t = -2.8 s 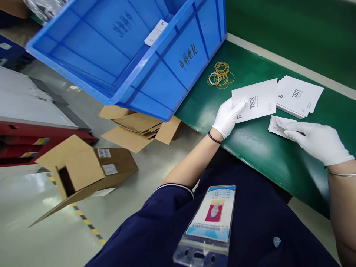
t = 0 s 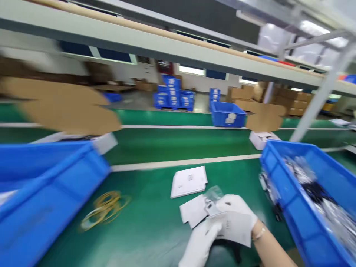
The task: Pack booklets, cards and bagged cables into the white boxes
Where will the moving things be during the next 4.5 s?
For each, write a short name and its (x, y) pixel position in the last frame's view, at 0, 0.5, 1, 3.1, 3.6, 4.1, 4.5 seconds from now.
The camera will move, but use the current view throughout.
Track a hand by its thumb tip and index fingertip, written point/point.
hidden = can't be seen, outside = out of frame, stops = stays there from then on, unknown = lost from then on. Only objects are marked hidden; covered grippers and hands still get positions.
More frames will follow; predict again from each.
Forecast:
white TS3 booklet: (234, 226) (260, 259) (243, 245) (136, 132) (144, 139) stops
bagged black cable: (213, 203) (238, 192) (259, 183) hidden (177, 145) (198, 145) (216, 145)
white TS3 booklet: (190, 179) (190, 179) (190, 179) (190, 179) (190, 179) (190, 179) (201, 172)
left hand: (223, 225)/(228, 219) (241, 258)/(249, 246) (232, 249)/(238, 236) (147, 142)/(147, 141) (151, 167)/(159, 158) (165, 163)/(172, 154) (162, 174)/(167, 167)

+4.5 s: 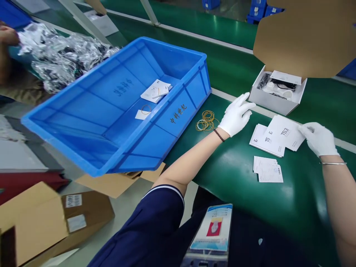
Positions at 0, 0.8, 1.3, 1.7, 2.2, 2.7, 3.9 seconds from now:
white TS3 booklet: (286, 132) (267, 137) (252, 139) (293, 166) (283, 154) (289, 161) (311, 229)
small white card: (270, 173) (270, 173) (270, 167) (280, 171) (266, 157) (273, 163) hidden
bagged black cable: hidden hidden hidden outside outside hidden (332, 174)
left hand: (250, 111)/(256, 106) (257, 130)/(257, 125) (242, 145)/(244, 136) (282, 177)/(283, 160) (268, 159)/(266, 147) (272, 164)/(274, 153) (297, 206)/(302, 209)
right hand: (299, 128)/(298, 131) (282, 160)/(285, 150) (279, 172)/(276, 168) (283, 178)/(277, 169) outside unknown

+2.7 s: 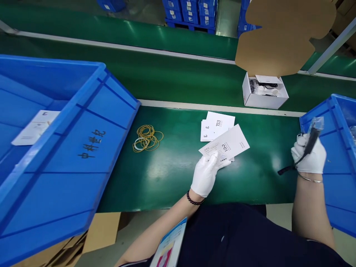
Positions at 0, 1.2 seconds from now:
white TS3 booklet: (228, 144) (259, 187)
left hand: (217, 153)/(219, 143) (243, 177)/(250, 177)

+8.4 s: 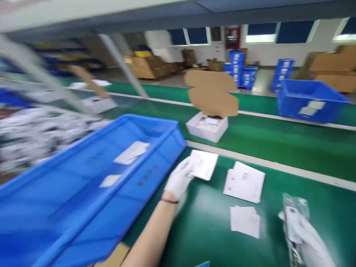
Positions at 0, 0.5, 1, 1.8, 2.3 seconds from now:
white TS3 booklet: hidden (209, 119) (230, 130) stops
bagged black cable: (295, 224) hidden hidden (237, 138) (244, 141)

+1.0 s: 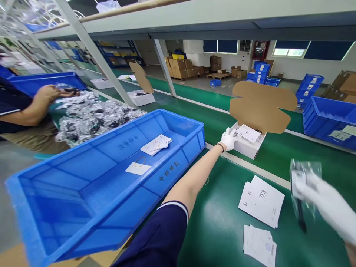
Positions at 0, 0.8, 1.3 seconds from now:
bagged black cable: hidden (260, 149) (269, 155)
left hand: (230, 149)/(239, 140) (246, 158)/(253, 153) (246, 160)/(257, 150)

